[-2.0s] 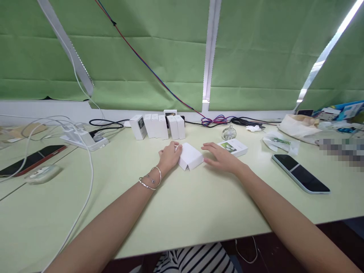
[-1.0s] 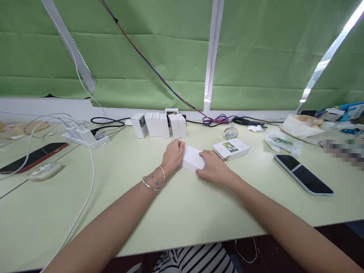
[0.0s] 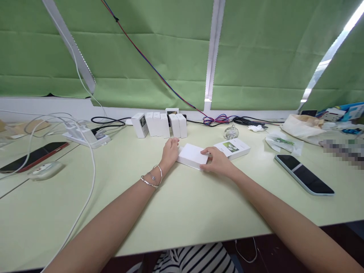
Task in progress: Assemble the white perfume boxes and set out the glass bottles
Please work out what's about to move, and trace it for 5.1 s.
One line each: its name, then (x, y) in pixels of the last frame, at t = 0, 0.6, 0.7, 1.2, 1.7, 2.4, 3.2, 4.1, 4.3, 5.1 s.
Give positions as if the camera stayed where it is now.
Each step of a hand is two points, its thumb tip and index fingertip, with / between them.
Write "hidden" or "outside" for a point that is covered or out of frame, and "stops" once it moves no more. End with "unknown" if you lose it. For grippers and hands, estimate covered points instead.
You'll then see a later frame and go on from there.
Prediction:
plain white inner box: (192, 155) (196, 142) (196, 145) (199, 154) (199, 154) (199, 154) (200, 153) (192, 141) (193, 143) (182, 135)
white perfume box with green picture: (233, 149) (233, 149) (233, 149) (233, 149) (233, 149) (233, 149) (233, 149) (233, 149) (228, 150) (215, 154)
left hand: (175, 138)/(179, 142) (200, 152)/(193, 138) (202, 158)/(189, 135) (186, 147)/(185, 140) (186, 156)/(190, 148) (185, 156)/(188, 152) (186, 155)/(189, 147) (198, 153)/(196, 142) (199, 156)/(198, 144) (189, 145)/(195, 141)
right hand: (201, 166)/(201, 154) (202, 153)/(205, 147) (202, 158)/(205, 149) (204, 164)/(205, 153) (206, 163)/(207, 154) (205, 165)/(206, 153) (204, 165)/(207, 154) (227, 148)/(221, 135) (239, 159)/(228, 141) (215, 157)/(211, 144)

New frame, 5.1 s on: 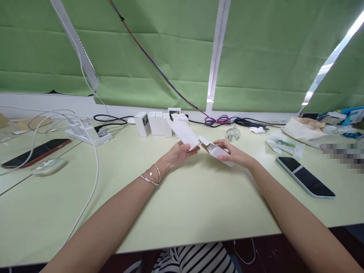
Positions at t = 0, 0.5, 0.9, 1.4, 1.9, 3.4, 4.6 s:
plain white inner box: (185, 134) (185, 133) (184, 134) (183, 134) (191, 141) stops
white perfume box with green picture: (219, 153) (218, 153) (213, 154) (209, 154) hidden (211, 155) (214, 155)
left hand: (192, 145)/(198, 141) (192, 142)/(200, 139) (196, 144)/(193, 137) (196, 142)/(190, 136) (201, 151)/(196, 141) (202, 154)/(197, 139) (203, 158)/(203, 147)
right hand: (217, 157)/(213, 144) (214, 155)/(213, 143) (212, 159)/(211, 145) (208, 159)/(209, 145) unknown

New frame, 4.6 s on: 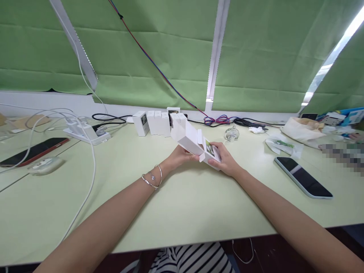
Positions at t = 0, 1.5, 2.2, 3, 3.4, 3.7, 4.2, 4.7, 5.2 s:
plain white inner box: (189, 140) (189, 142) (188, 144) (186, 149) (187, 141) (183, 139) (183, 139) (195, 139) (201, 144)
left hand: (201, 158)/(202, 147) (200, 160)/(201, 155) (206, 163)/(203, 163) (208, 169)/(209, 159) (206, 153)/(204, 148) (202, 149)/(202, 145) (201, 146)/(198, 142) (201, 152)/(192, 133) (203, 154)/(178, 128)
right hand: (208, 161)/(209, 144) (208, 166)/(207, 148) (210, 166)/(209, 146) (208, 168)/(208, 145) (209, 167)/(207, 147) (207, 166)/(205, 149) (207, 167)/(205, 148) (213, 158)/(208, 145) (217, 159)/(210, 146)

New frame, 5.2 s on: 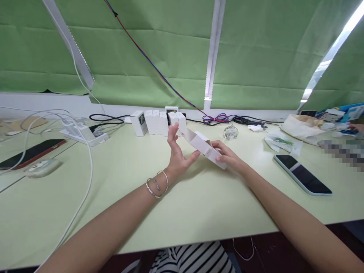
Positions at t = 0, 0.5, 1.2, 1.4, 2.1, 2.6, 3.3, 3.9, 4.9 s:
plain white inner box: (198, 143) (204, 149) (199, 146) (198, 148) (199, 148) (198, 140) hidden hidden hidden
white perfume box with green picture: (214, 155) (216, 156) (202, 153) (199, 154) (198, 153) (198, 152) (181, 138) (171, 132) (174, 136)
round glass perfume bottle: (230, 133) (230, 133) (230, 133) (230, 133) (230, 133) (230, 133) (227, 134) (208, 132) (198, 145)
left hand: (201, 153)/(175, 127) (197, 151)/(204, 148) (190, 141)/(193, 143) (198, 146)/(189, 132) (197, 148)/(188, 134) (197, 145)/(193, 139) (186, 144)/(167, 126) (174, 143)/(155, 128) (199, 156)/(195, 135)
right hand: (215, 158)/(209, 145) (218, 159)/(209, 147) (212, 150)/(203, 148) (209, 152)/(204, 144) (216, 150)/(212, 145) unknown

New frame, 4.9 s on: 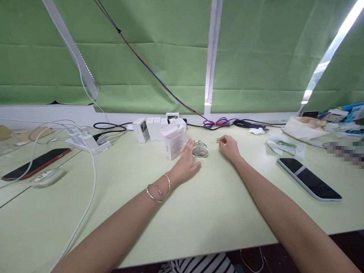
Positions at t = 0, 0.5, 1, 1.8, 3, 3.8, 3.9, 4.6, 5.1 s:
left hand: (201, 162)/(197, 141) (194, 155)/(195, 146) stops
right hand: (220, 141)/(220, 141) (199, 143)/(199, 141) (200, 144)/(195, 143) stops

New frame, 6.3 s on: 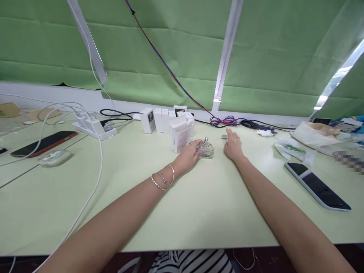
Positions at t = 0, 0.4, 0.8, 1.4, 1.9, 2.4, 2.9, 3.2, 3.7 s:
white perfume box with green picture: (183, 135) (183, 135) (183, 135) (183, 135) (183, 135) (183, 135) (184, 130) (202, 137) (203, 141)
round glass perfume bottle: (206, 150) (206, 150) (206, 151) (206, 150) (203, 150) (202, 149) (207, 143) (220, 122) (207, 136)
silver bottle cap: (224, 137) (225, 139) (217, 142) (210, 134) (207, 139) (206, 140) (210, 139) (233, 123) (213, 132)
left hand: (202, 152)/(204, 142) (202, 152)/(204, 142) (202, 152)/(204, 142) (202, 152)/(205, 141) (202, 152)/(205, 142) (194, 145)/(195, 133) (186, 139)/(176, 131) (197, 147)/(195, 138) (204, 151)/(201, 140)
right hand: (228, 142)/(226, 129) (226, 142)/(226, 134) (220, 145)/(218, 141) (208, 135)/(206, 133) (205, 141)/(205, 136) (202, 148)/(206, 135) (208, 143)/(210, 133) (222, 129)/(234, 121) (210, 141)/(214, 128)

